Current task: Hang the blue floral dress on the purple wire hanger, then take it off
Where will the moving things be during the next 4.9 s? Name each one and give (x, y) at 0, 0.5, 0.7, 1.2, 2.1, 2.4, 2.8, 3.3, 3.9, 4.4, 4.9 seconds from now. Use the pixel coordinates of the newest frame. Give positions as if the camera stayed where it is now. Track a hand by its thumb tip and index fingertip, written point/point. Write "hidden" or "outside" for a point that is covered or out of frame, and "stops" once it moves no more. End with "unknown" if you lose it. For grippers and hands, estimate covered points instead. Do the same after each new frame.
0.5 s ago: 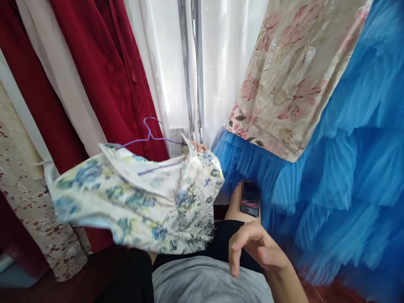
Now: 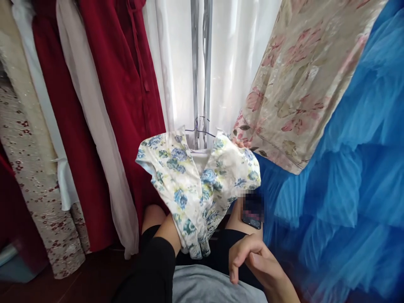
blue floral dress: hidden (191, 190) (192, 186) (197, 185) (195, 189) (198, 196) (190, 183) (203, 205) (223, 235) (228, 236) (231, 211)
right hand: (247, 255)/(234, 264) (207, 205)/(207, 213) (197, 189)/(200, 198) (200, 207)/(206, 215) (203, 147)/(203, 153) (204, 149)/(205, 156) (199, 170)/(202, 177) (213, 192)/(213, 198) (227, 200)/(227, 207) (239, 210)/(239, 208) (244, 174)/(242, 174)

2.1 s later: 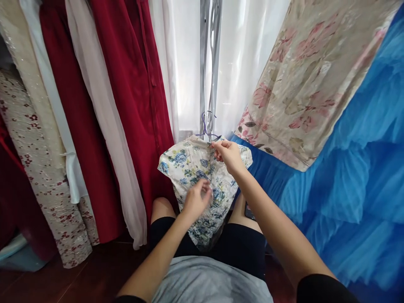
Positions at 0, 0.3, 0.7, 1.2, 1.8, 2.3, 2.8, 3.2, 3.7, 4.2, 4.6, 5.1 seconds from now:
blue floral dress: (203, 183) (206, 190) (198, 178) (209, 199) (231, 227) (238, 228) (238, 205) (214, 186) (206, 182) (202, 186) (206, 180) (161, 218)
purple wire hanger: (206, 143) (206, 143) (206, 143) (206, 143) (206, 143) (206, 143) (206, 143) (206, 143) (203, 144) (205, 142) (197, 135) (171, 167)
left hand: (210, 189)/(211, 184) (209, 145)/(211, 146) (159, 127)/(160, 132) (178, 181)/(179, 182) (227, 209)/(231, 213) (208, 202)/(202, 201) (208, 212)/(201, 215) (193, 180)/(189, 185) (165, 156)/(168, 153) (181, 134)/(175, 136) (183, 133)/(182, 132) (195, 128)/(198, 136)
right hand: (212, 142)/(211, 148) (212, 144)/(213, 152) (207, 165)/(209, 172) (219, 186)/(219, 193) (236, 194)/(236, 201) (248, 203)/(247, 202) (253, 169)/(250, 169) (218, 139)/(221, 142) (220, 142)/(220, 141) (232, 148)/(238, 152) (234, 129)/(234, 134) (213, 159)/(209, 152)

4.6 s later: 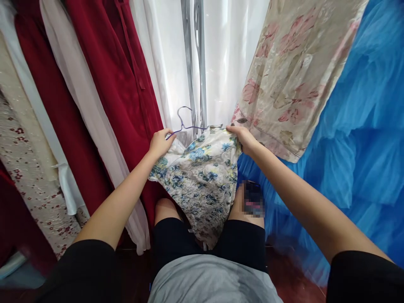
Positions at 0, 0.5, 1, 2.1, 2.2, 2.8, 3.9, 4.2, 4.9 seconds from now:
blue floral dress: (202, 181) (158, 223) (204, 186) (204, 189) (205, 190) (202, 185) (208, 180) (208, 187) (213, 179)
purple wire hanger: (188, 138) (161, 172) (214, 147) (205, 144) stops
left hand: (176, 136)/(175, 136) (186, 131)/(189, 138) (180, 152)/(186, 152) (184, 201)/(182, 197) (193, 205)/(190, 200) (196, 209)/(191, 202) (219, 202)/(220, 201) (207, 145)/(210, 145) (172, 177)/(172, 179)
right hand: (225, 128)/(226, 134) (206, 160)/(203, 153) (256, 152)/(255, 155) (257, 173)/(254, 174) (225, 187)/(223, 193) (212, 184)/(212, 193) (208, 141)/(208, 145) (212, 143)/(213, 149) (213, 180)/(212, 186)

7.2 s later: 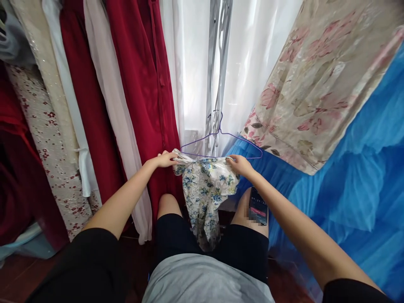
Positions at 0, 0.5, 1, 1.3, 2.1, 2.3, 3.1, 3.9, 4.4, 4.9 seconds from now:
blue floral dress: (203, 189) (200, 189) (207, 189) (216, 186) (212, 185) (213, 183) (213, 229) (170, 208) hidden hidden
purple wire hanger: (220, 145) (221, 151) (225, 149) (222, 144) (217, 144) (220, 141) (212, 187) hidden hidden (218, 149)
right hand: (228, 159)/(227, 158) (224, 166)/(225, 171) (241, 167)/(245, 152) (254, 160)/(253, 156) unknown

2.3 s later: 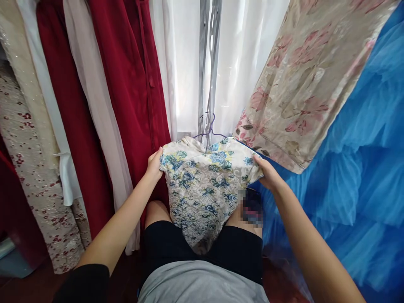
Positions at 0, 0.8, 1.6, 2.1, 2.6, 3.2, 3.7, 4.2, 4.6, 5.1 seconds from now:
blue floral dress: (206, 187) (205, 237) (160, 216) hidden hidden (200, 185) (202, 183) (202, 183) (203, 189) (205, 183)
purple wire hanger: (211, 145) (203, 193) hidden hidden (207, 153) stops
right hand: (254, 152)/(242, 160) (212, 231)/(209, 231) (227, 186)/(225, 202) (232, 216)/(228, 232) (213, 200)/(213, 204) (216, 199)/(220, 206) (208, 191)/(211, 199) (208, 148)/(209, 153) (205, 156)/(208, 160) (204, 177)/(207, 182)

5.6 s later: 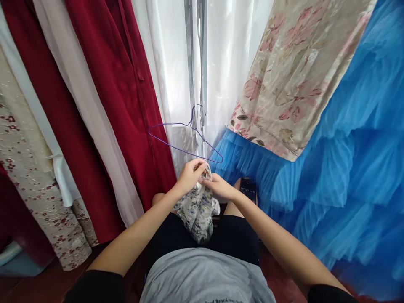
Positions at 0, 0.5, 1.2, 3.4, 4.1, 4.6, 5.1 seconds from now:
blue floral dress: (198, 206) (224, 201) (205, 182) (167, 193) (210, 171) (202, 178) (204, 181)
purple wire hanger: (187, 141) (187, 141) (187, 141) (148, 144) (213, 123) (198, 140) (198, 140)
left hand: (207, 163)/(207, 165) (214, 199)/(207, 204) (187, 172)/(187, 178) (158, 117)/(169, 134) unknown
right hand: (198, 183)/(201, 186) (232, 175)/(231, 173) (211, 139)/(211, 139) (207, 173)/(198, 157) (269, 128)/(267, 135) (243, 134)/(240, 139) (249, 139)/(248, 143)

